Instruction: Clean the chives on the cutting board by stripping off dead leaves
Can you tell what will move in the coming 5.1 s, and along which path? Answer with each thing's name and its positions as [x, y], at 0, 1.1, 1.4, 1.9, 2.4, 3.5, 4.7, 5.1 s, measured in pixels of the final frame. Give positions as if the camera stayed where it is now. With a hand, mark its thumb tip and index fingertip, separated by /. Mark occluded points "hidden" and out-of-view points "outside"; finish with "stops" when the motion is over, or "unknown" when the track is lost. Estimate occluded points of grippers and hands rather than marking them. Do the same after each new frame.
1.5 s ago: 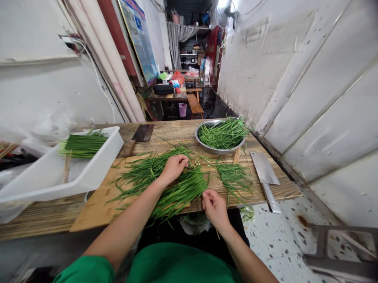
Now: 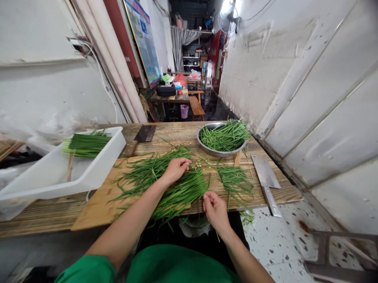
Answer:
left hand: [189, 164]/[192, 165] [188, 164]/[192, 163] [190, 168]/[195, 168] [194, 177]/[194, 175] [192, 165]/[192, 166] [193, 171]/[196, 171] [189, 166]/[191, 165] [189, 166]/[192, 165]

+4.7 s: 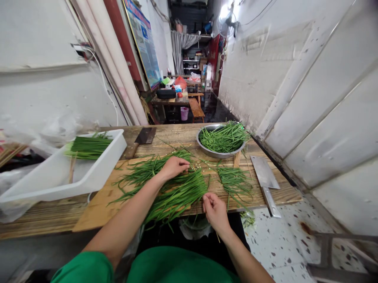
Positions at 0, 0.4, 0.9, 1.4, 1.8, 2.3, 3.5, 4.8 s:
bunch of chives on a bamboo skewer: [181, 195] [180, 195] [179, 195] [180, 195] [180, 195] [177, 196] [158, 114] [176, 190]
left hand: [189, 167]/[191, 166] [189, 168]/[192, 167] [188, 168]/[192, 165] [187, 168]/[191, 165] [189, 173]/[194, 172] [188, 181]/[192, 173] [148, 179]/[151, 167] [174, 163]/[177, 162]
right hand: [204, 196]/[203, 202] [204, 196]/[202, 202] [204, 196]/[202, 202] [204, 196]/[201, 202] [204, 197]/[202, 202] [204, 193]/[200, 198] [183, 113]/[184, 121] [202, 195]/[200, 195]

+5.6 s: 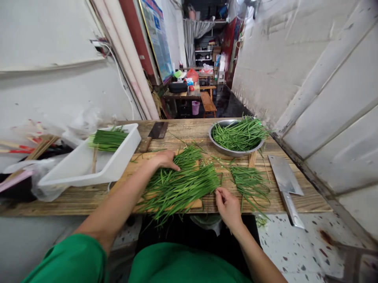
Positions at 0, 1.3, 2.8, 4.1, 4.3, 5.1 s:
right hand: [218, 193]/[214, 192] [220, 201]/[217, 200] [219, 195]/[217, 198] [217, 189]/[215, 192] stops

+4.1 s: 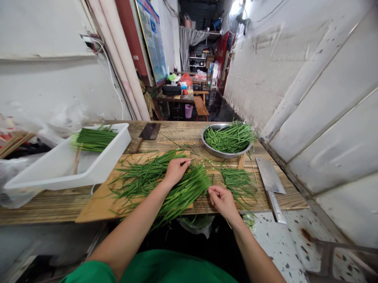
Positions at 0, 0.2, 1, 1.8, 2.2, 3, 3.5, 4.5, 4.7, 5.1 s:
left hand: [190, 162]/[192, 161] [190, 162]/[192, 161] [185, 165]/[189, 163] [183, 163]/[184, 164] [184, 167]/[184, 168] [182, 167]/[184, 167] [178, 167]/[180, 167] [185, 162]/[185, 164] [188, 162]/[189, 165] [190, 163]/[191, 166]

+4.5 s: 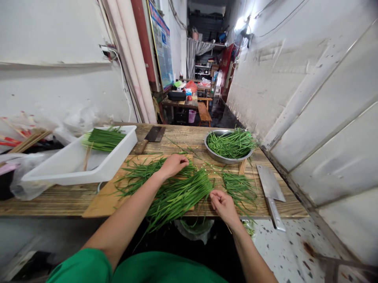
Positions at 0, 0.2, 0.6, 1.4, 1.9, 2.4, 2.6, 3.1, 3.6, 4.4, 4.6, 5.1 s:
left hand: [188, 165]/[188, 166] [191, 165]/[192, 167] [193, 165]/[194, 168] [194, 166]/[195, 168] [194, 171]/[198, 171] [188, 170]/[187, 169] [187, 168]/[186, 170] [187, 164]/[186, 168] [193, 166]/[194, 168] [194, 166]/[196, 168] [195, 171]/[198, 172] [187, 170]/[186, 170]

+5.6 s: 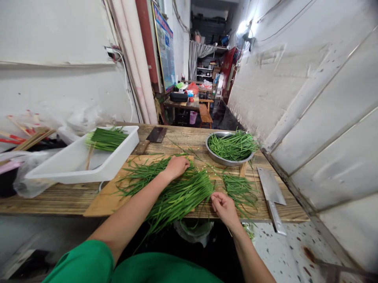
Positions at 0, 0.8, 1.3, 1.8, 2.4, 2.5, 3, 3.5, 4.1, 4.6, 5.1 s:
left hand: [189, 166]/[187, 170] [193, 167]/[195, 169] [194, 167]/[195, 169] unknown

